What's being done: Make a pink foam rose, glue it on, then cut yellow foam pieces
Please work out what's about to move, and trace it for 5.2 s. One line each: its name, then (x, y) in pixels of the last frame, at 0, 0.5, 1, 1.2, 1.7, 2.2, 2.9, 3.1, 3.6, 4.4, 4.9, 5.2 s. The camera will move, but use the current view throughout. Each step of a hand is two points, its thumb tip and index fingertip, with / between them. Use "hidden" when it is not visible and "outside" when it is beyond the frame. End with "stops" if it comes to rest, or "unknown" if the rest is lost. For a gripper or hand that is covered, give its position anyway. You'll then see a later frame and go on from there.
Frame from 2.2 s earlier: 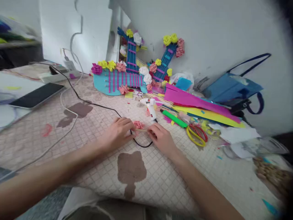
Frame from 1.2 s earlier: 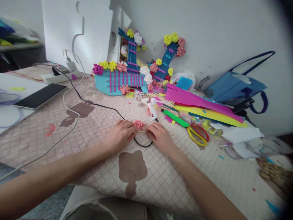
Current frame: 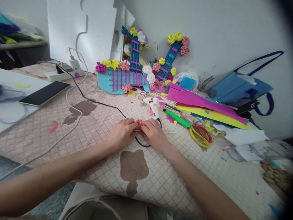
thin wooden stick: hidden (154, 129) (156, 131) (156, 131) (157, 132) (158, 129) (158, 130) (158, 131) (158, 132) (152, 131) (174, 124) (169, 123)
right hand: (141, 131)/(140, 132) (140, 131)/(140, 132) (141, 130)/(139, 130) (140, 130)/(140, 130) (141, 131)/(140, 131) (141, 130)/(139, 131) (141, 131)/(140, 132) (141, 131)/(140, 132) (141, 131)/(141, 132) (147, 132)/(147, 134) (175, 127)/(175, 128) (164, 118)/(165, 114)

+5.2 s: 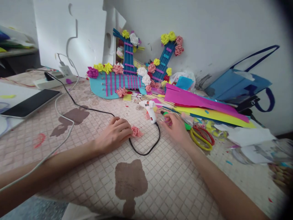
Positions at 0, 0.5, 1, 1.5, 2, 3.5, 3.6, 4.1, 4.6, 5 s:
white hot glue gun: (150, 109) (154, 107) (160, 134) (156, 137) (155, 138) (161, 140) (162, 140) (162, 140) (163, 139) (165, 134)
left hand: (131, 134)/(132, 135) (131, 136)/(131, 135) (131, 134)/(133, 134) (131, 135)/(132, 134) (131, 134)/(132, 134) (133, 132)/(132, 132) (133, 132)/(132, 132) (133, 128)/(133, 130) (133, 128)/(134, 121) (134, 128)/(136, 120)
right hand: (162, 122)/(163, 118) (150, 110)/(152, 116) (157, 144)/(163, 147) (155, 145)/(161, 148) (154, 145)/(161, 148) (158, 148)/(163, 151) (159, 148)/(163, 151) (159, 148)/(163, 149) (159, 146)/(160, 146) (160, 142)/(159, 145)

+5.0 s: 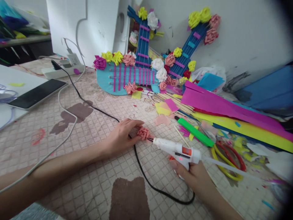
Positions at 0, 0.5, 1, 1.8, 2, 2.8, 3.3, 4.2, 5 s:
pink foam rose: (144, 133) (143, 135) (141, 138) (142, 136) (143, 135) (148, 132) (148, 134) (146, 137) (144, 139)
thin wooden stick: (185, 141) (185, 141) (185, 141) (185, 141) (185, 141) (187, 138) (188, 144) (172, 150) (157, 148)
white hot glue gun: (179, 152) (180, 134) (167, 114) (167, 117) stops
left hand: (140, 136)/(144, 125) (139, 136)/(144, 125) (139, 138)/(145, 126) (140, 136)/(145, 126) (140, 137)/(145, 128) (141, 136)/(145, 126) (140, 136)/(144, 127) (143, 144)/(148, 127) (142, 148)/(149, 134)
right hand: (172, 160)/(169, 161) (176, 142)/(175, 142) (161, 120)/(163, 120) (186, 146)/(183, 140) (182, 148)/(178, 142) (188, 145)/(189, 147) (188, 147)/(183, 145) (176, 154)/(170, 149) (160, 148)/(153, 144)

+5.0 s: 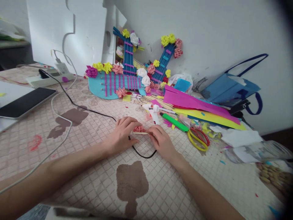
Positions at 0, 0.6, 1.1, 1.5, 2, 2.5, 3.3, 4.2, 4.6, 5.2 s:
thin wooden stick: (149, 134) (151, 131) (155, 133) (149, 155) (146, 154) (142, 159) (173, 140) (167, 144) (163, 151) (160, 151)
left hand: (137, 139)/(142, 126) (131, 120)/(128, 119) (127, 116)/(127, 114) (145, 137)/(139, 145) (140, 127)/(138, 141) (139, 141)/(127, 148) (149, 141)/(148, 144) (162, 138)/(161, 143) (163, 138)/(161, 143) (160, 138)/(158, 141)
right hand: (151, 136)/(145, 134) (153, 133)/(149, 132) (153, 134)/(150, 133) (150, 144)/(140, 139) (150, 143)/(137, 137) (147, 148)/(132, 149) (162, 137)/(161, 139) (163, 133)/(162, 137) (162, 134)/(162, 138) (161, 134)/(161, 138)

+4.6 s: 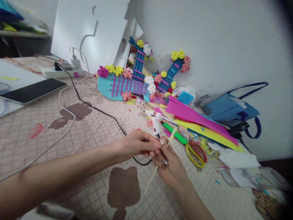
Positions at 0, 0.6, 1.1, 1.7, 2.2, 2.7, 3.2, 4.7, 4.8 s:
thin wooden stick: (161, 159) (158, 159) (164, 156) (166, 157) (161, 161) (160, 161) (156, 164) (158, 138) (155, 137)
left hand: (163, 146)/(160, 151) (160, 145)/(158, 148) (158, 142)/(157, 144) (154, 142)/(152, 145) (156, 137)/(153, 143) (156, 143)/(154, 145) (158, 148)/(156, 149) (137, 139)/(137, 124) (137, 142)/(139, 125)
right hand: (163, 142)/(162, 146) (162, 142)/(160, 146) (161, 141)/(158, 140) (157, 145)/(155, 137) (162, 142)/(156, 139) (159, 142)/(155, 143) (159, 143)/(157, 146) (158, 138)/(155, 139) (155, 138)/(151, 139)

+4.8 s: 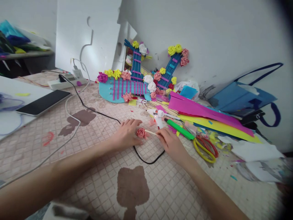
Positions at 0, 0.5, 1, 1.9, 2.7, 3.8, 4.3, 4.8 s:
thin wooden stick: (158, 135) (152, 138) (152, 140) (158, 140) (158, 141) (159, 141) (159, 143) (159, 144)
left hand: (142, 142)/(142, 124) (140, 139)/(144, 126) (140, 142)/(144, 137) (141, 141)/(140, 142) stops
right hand: (159, 136)/(155, 137) (154, 140)/(147, 139) (152, 141)/(145, 140) (144, 142)/(144, 139) (145, 140)/(143, 142) (145, 143)/(142, 143) stops

